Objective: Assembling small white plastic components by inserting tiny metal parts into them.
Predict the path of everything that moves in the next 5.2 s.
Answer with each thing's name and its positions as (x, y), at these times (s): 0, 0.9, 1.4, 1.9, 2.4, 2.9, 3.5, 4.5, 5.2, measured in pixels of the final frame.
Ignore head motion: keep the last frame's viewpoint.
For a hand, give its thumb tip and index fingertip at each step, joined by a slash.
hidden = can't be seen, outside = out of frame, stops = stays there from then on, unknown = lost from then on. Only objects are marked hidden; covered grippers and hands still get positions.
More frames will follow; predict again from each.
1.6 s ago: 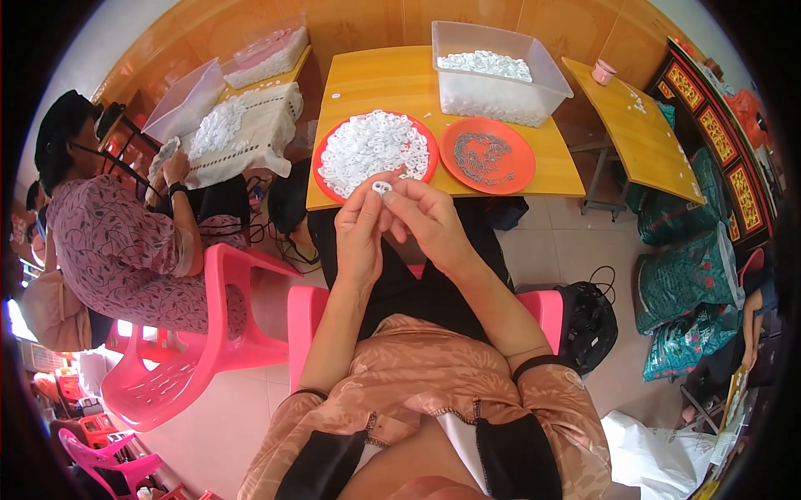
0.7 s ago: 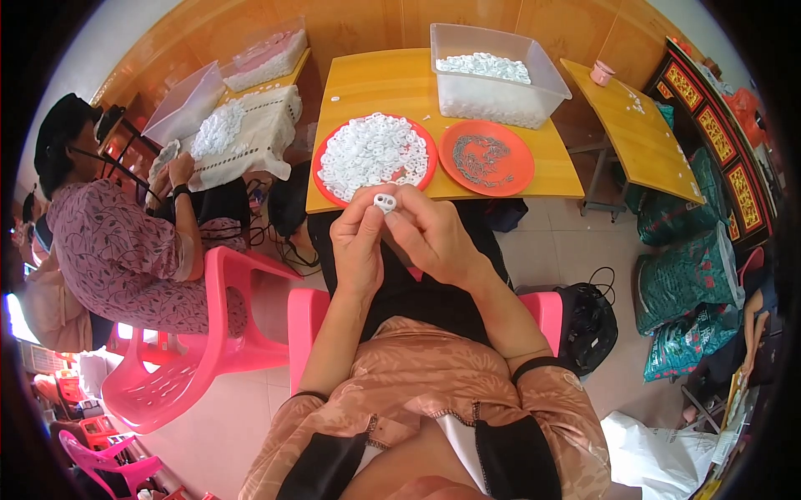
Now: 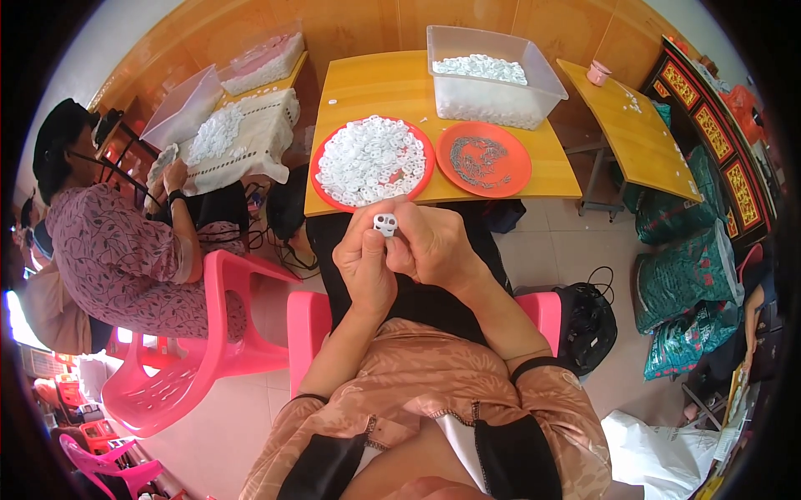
white plastic cord lock piece: (386, 224) (384, 229) (380, 209) (386, 201) (380, 201) stops
left hand: (373, 232)/(392, 203) (369, 225)/(396, 205) (366, 212)/(386, 193) (388, 209)/(394, 184) (379, 206)/(388, 187) (381, 204)/(393, 188) (380, 207)/(393, 190) stops
right hand: (388, 235)/(396, 217) (384, 239)/(396, 227) (391, 216)/(390, 218) (408, 197)/(401, 230) (407, 193)/(397, 236) (406, 193)/(396, 233) (403, 201)/(400, 239) (405, 197)/(396, 236) (395, 203)/(392, 235)

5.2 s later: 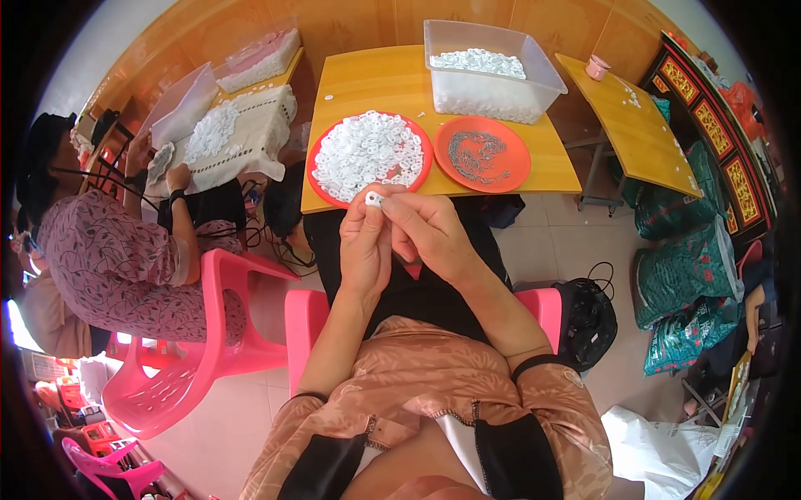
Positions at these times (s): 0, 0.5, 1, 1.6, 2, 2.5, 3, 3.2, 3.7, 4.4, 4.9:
left hand: (373, 205)/(389, 188) (376, 200)/(391, 178) (382, 207)/(396, 183) (381, 210)/(398, 187) (382, 209)/(400, 189) stops
right hand: (394, 203)/(391, 235) (398, 198)/(396, 229) (411, 193)/(389, 219) (399, 207)/(386, 229) (400, 209)/(394, 235) (402, 210)/(404, 240) stops

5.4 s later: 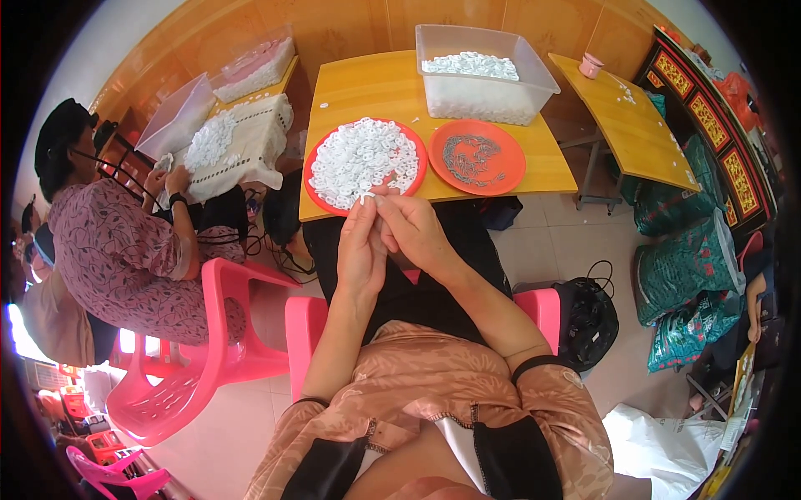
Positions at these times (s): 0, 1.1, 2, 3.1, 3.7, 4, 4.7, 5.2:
white plastic cord lock piece: (365, 196) (363, 192) (363, 192) (368, 194) (397, 150) (419, 132) hidden hidden
right hand: (387, 199)/(388, 231) (382, 197)/(382, 223) (383, 195)/(382, 223) (384, 193)/(379, 225) (411, 142)/(396, 162) (435, 129)/(417, 146) (411, 182)/(419, 191) (393, 170)/(396, 167)

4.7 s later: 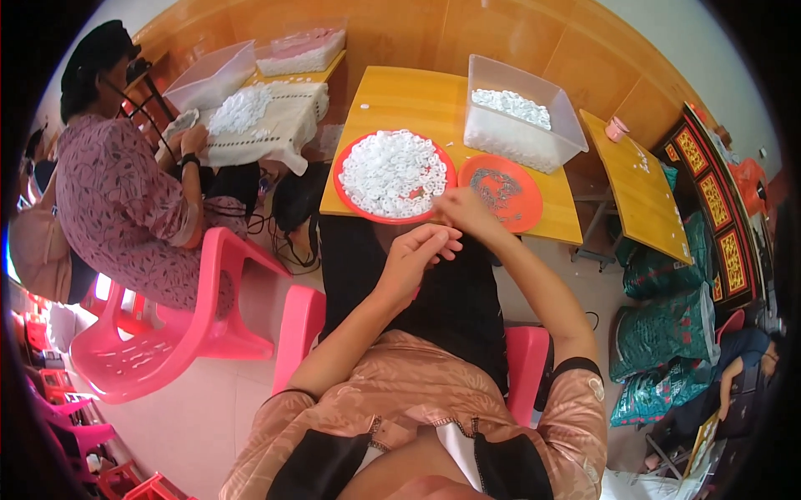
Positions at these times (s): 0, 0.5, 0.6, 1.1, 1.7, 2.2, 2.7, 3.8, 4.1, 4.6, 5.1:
left hand: (445, 234)/(458, 237) (457, 245)/(467, 247) (458, 245)/(468, 247) unknown
right hand: (437, 205)/(441, 215) (421, 189)/(423, 186) (417, 188)/(420, 186) (417, 184)/(419, 182) (416, 186)/(420, 187) (419, 188)/(423, 185) (419, 187)/(421, 185) (416, 185)/(418, 187) (416, 184)/(418, 187) (418, 185)/(417, 186) (417, 187)/(416, 180)

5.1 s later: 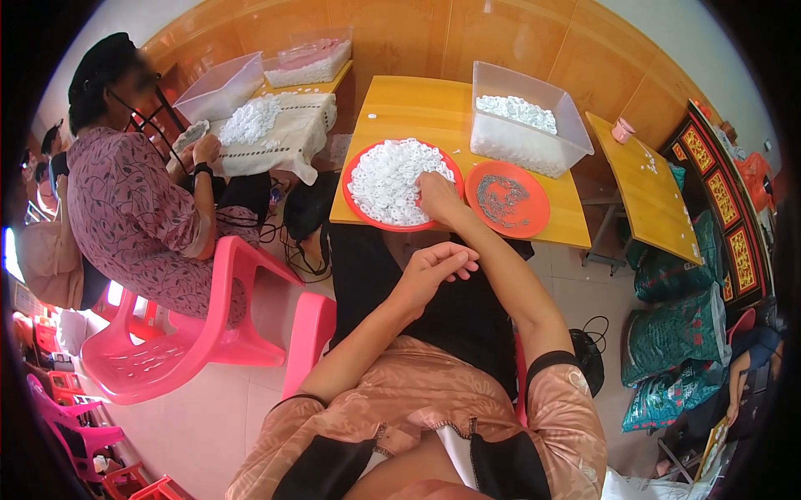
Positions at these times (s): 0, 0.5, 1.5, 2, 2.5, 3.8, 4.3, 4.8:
small white plastic piece: hidden hidden hidden hidden hidden (434, 212) (431, 217) (410, 212)
right hand: (426, 194)/(425, 188) (426, 188)/(422, 184) (426, 269)/(426, 269) (427, 260)/(428, 260) (428, 260)/(430, 260) (459, 215)/(457, 190) (449, 214)/(441, 195) (444, 214)/(441, 195)

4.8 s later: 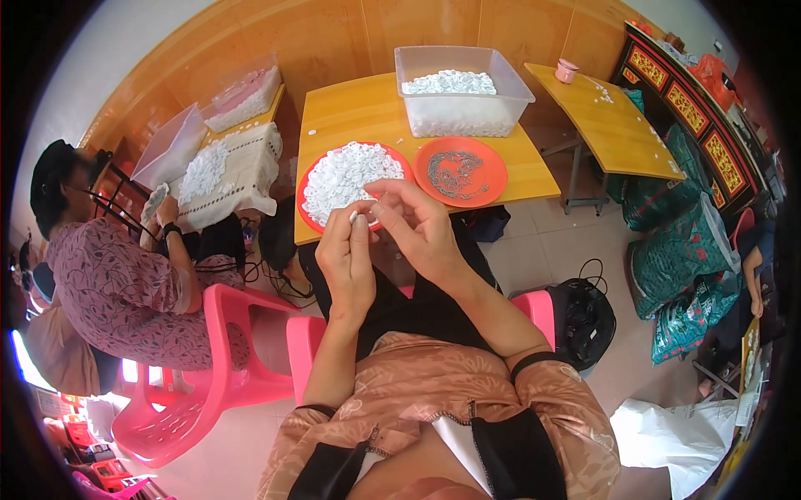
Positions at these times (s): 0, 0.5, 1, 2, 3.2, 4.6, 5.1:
small white plastic piece: (354, 216) (365, 220) (371, 218) (368, 222) (364, 217) stops
left hand: (365, 218)/(372, 205) (375, 222)/(382, 221) (381, 227)/(378, 198) (379, 226)/(377, 201) (372, 218)/(374, 196) stops
right hand: (384, 208)/(378, 191) (381, 222)/(377, 213) (388, 215)/(389, 212) (385, 216)/(382, 223) (378, 209)/(377, 216) unknown

